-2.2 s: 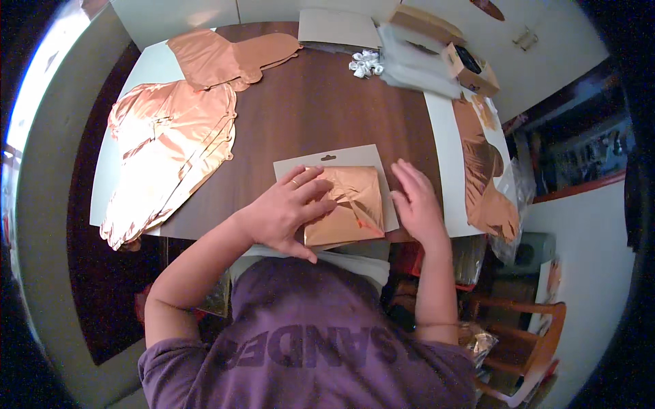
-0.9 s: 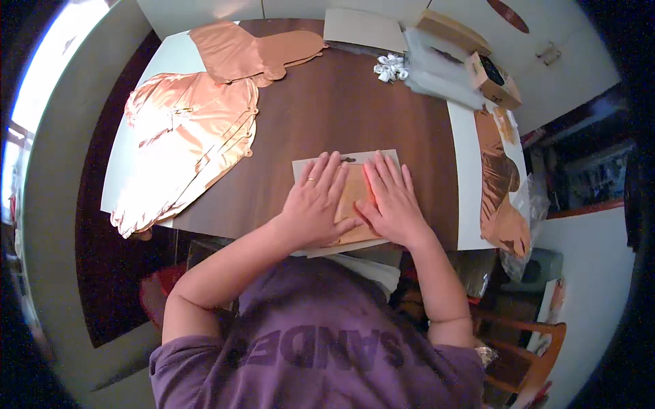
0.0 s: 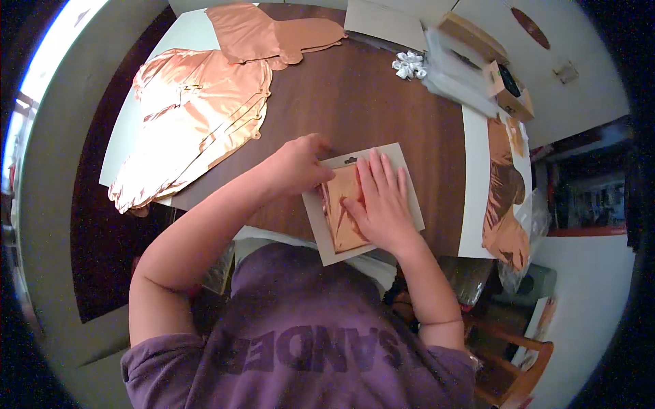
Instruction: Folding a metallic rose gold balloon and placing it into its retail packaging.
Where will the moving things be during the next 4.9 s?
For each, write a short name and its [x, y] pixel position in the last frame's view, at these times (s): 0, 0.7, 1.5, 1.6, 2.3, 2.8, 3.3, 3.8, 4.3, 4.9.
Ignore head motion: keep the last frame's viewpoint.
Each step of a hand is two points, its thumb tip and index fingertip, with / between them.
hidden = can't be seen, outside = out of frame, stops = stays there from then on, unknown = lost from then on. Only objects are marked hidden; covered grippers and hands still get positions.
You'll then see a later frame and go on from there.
folded rose gold foil balloon: [353, 207] [353, 208] [345, 205] [344, 205] [354, 199] [349, 197] [352, 196] [372, 233] [382, 229] [401, 231]
cardboard backing card: [361, 202] [363, 204] [358, 203] [359, 203] [364, 198] [363, 198] [364, 199] [372, 232] [387, 228] [404, 229]
left hand: [329, 174]/[326, 152] [322, 182]/[315, 151] [342, 229]/[331, 178] [343, 229]/[331, 177] [356, 219]/[360, 165] [344, 216]/[336, 157] [337, 223]/[349, 164] [348, 252]/[351, 196] [377, 175]/[382, 134] [450, 70]/[444, 65]
right hand: [347, 200]/[365, 158] [346, 201]/[364, 159] [347, 195]/[359, 155] [348, 195]/[359, 154] [354, 188]/[374, 155] unknown

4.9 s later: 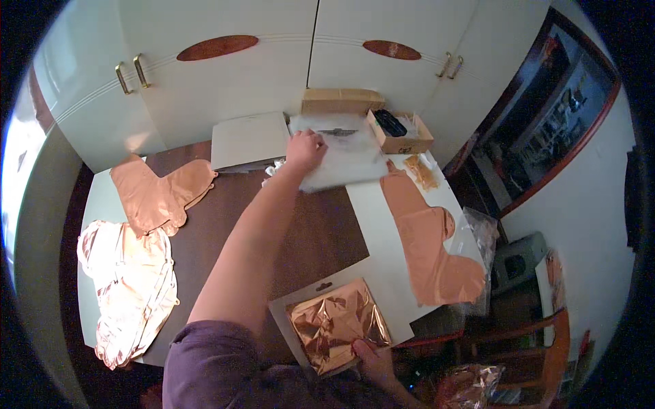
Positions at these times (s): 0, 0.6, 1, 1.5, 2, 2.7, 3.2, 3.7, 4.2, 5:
folded rose gold foil balloon: [338, 325] [320, 341] [297, 357] [312, 360] [314, 362] [319, 348] [317, 347] [302, 344] [296, 346] [282, 395]
cardboard backing card: [340, 322] [316, 338] [295, 355] [310, 358] [312, 360] [319, 346] [318, 345] [303, 339] [299, 341] [282, 391]
clear plastic packaging bag: [338, 155] [289, 251] [282, 276] [318, 280] [295, 278] [272, 295] [279, 299] [266, 298] [277, 292] [270, 349]
left hand: [327, 149]/[320, 147] [268, 265]/[264, 262] [258, 319]/[254, 303] [278, 294]/[278, 279] [278, 306]/[275, 299] [265, 335]/[261, 330] [271, 337]/[267, 332] [283, 326]/[285, 315] [236, 331]/[221, 308] [251, 380]/[254, 365]
right hand: [353, 345]/[350, 346] [348, 341]/[342, 331] [323, 357]/[318, 353] [337, 361]/[327, 347] [340, 363]/[333, 353] [339, 361]/[340, 348] [334, 362]/[333, 368] [317, 357]/[315, 367] [308, 366]/[308, 361] [356, 361]/[337, 347]

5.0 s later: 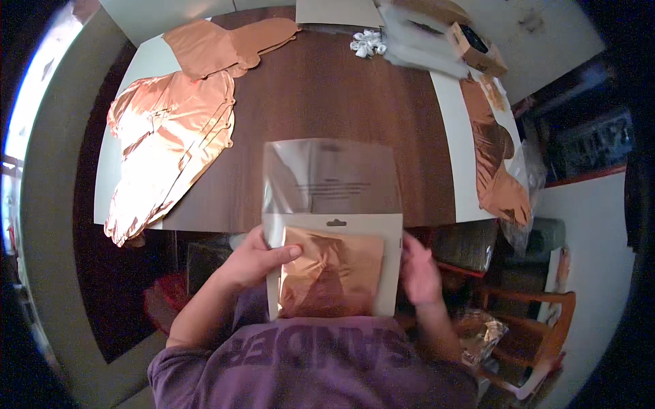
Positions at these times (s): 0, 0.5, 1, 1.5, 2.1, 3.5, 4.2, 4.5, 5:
folded rose gold foil balloon: [330, 274] [332, 268] [344, 205] [345, 200] [349, 198] [348, 200] [346, 199] [345, 207] [345, 211]
cardboard backing card: [332, 268] [332, 261] [345, 200] [344, 195] [348, 193] [345, 195] [344, 194] [344, 200] [344, 204]
clear plastic packaging bag: [332, 210] [331, 255] [345, 197] [344, 195] [348, 193] [345, 195] [344, 194] [344, 202] [344, 204]
left hand: [300, 248]/[304, 231] [278, 279]/[289, 266] [313, 256]/[295, 201] [324, 245]/[317, 190] [334, 239]/[325, 180] [352, 182]/[342, 143] [329, 246]/[330, 189] [329, 138]/[325, 138] [332, 156]/[332, 154]
right hand: [414, 248]/[391, 233] [388, 279]/[379, 281] [376, 256]/[366, 245] [370, 243]/[360, 243] [366, 236]/[353, 237] [354, 241]/[345, 243] [353, 241]/[344, 241] [357, 247]/[348, 244] [357, 254]/[348, 253]

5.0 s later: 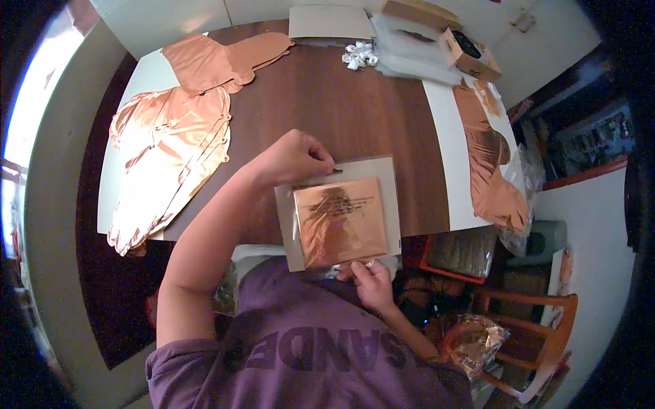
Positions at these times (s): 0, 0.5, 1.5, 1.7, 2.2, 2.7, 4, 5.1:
folded rose gold foil balloon: [340, 222] [343, 217] [332, 198] [333, 198] [329, 193] [329, 193] [329, 193] [326, 182]
cardboard backing card: [339, 215] [339, 211] [333, 199] [334, 198] [329, 194] [329, 194] [329, 194] [326, 181]
clear plastic packaging bag: [339, 215] [339, 213] [333, 202] [334, 201] [329, 196] [329, 196] [329, 196] [327, 184]
thin translucent straw: hidden hidden hidden hidden hidden hidden [312, 74] [365, 219]
left hand: [326, 169]/[326, 167] [320, 153]/[319, 141] [314, 252]/[326, 215] [311, 249]/[325, 218] [324, 249]/[330, 211] [322, 246]/[325, 210] [327, 245]/[328, 209] [341, 231]/[343, 222]
right hand: [353, 263]/[344, 262] [352, 257]/[343, 259] [350, 246]/[335, 246] [351, 245]/[335, 247] [394, 230]/[401, 239] [344, 65]/[346, 66] [322, 81]/[323, 71] [377, 227]/[391, 208]

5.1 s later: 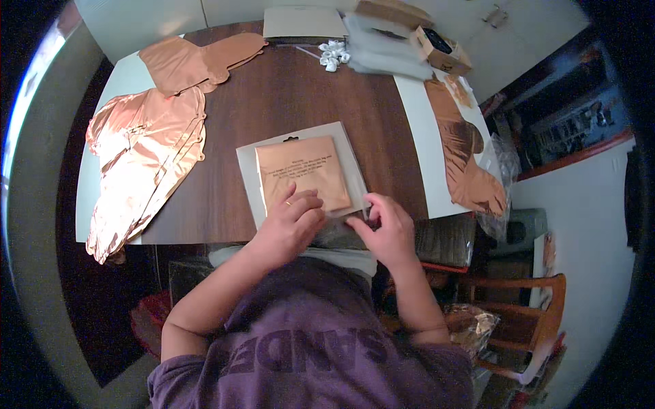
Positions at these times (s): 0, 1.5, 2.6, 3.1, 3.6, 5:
folded rose gold foil balloon: [302, 177] [297, 177] [297, 177] [297, 177] [297, 177] [299, 211]
cardboard backing card: [302, 176] [298, 180] [298, 180] [298, 180] [298, 180] [299, 211]
clear plastic packaging bag: [303, 179] [298, 182] [298, 182] [298, 182] [298, 182] [299, 211]
left hand: [319, 225]/[321, 215] [327, 251]/[344, 218] [192, 301]/[184, 304] [178, 284]/[172, 285] [257, 262]/[258, 236] [288, 255]/[304, 226]
right hand: [355, 220]/[368, 199] [363, 239]/[366, 235] [345, 245]/[351, 239] [360, 253]/[368, 243] [353, 240]/[349, 215] [373, 230]/[385, 214]

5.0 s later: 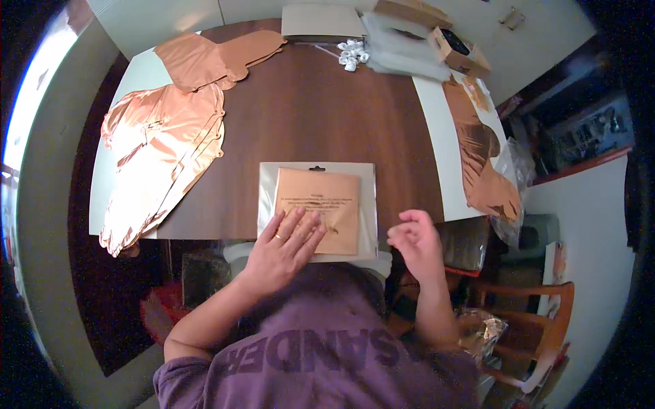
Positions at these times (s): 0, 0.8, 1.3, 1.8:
folded rose gold foil balloon: [317, 211] [336, 183] [336, 195] [354, 239]
cardboard backing card: [317, 211] [338, 181] [336, 193] [360, 232]
clear plastic packaging bag: [317, 211] [338, 181] [336, 193] [360, 232]
left hand: [304, 253]/[322, 225] [292, 210]/[244, 141] [296, 197]/[275, 159] [335, 231]/[334, 210]
right hand: [389, 231]/[402, 215] [399, 193]/[409, 160] [414, 190]/[392, 177] [401, 227]/[395, 199]

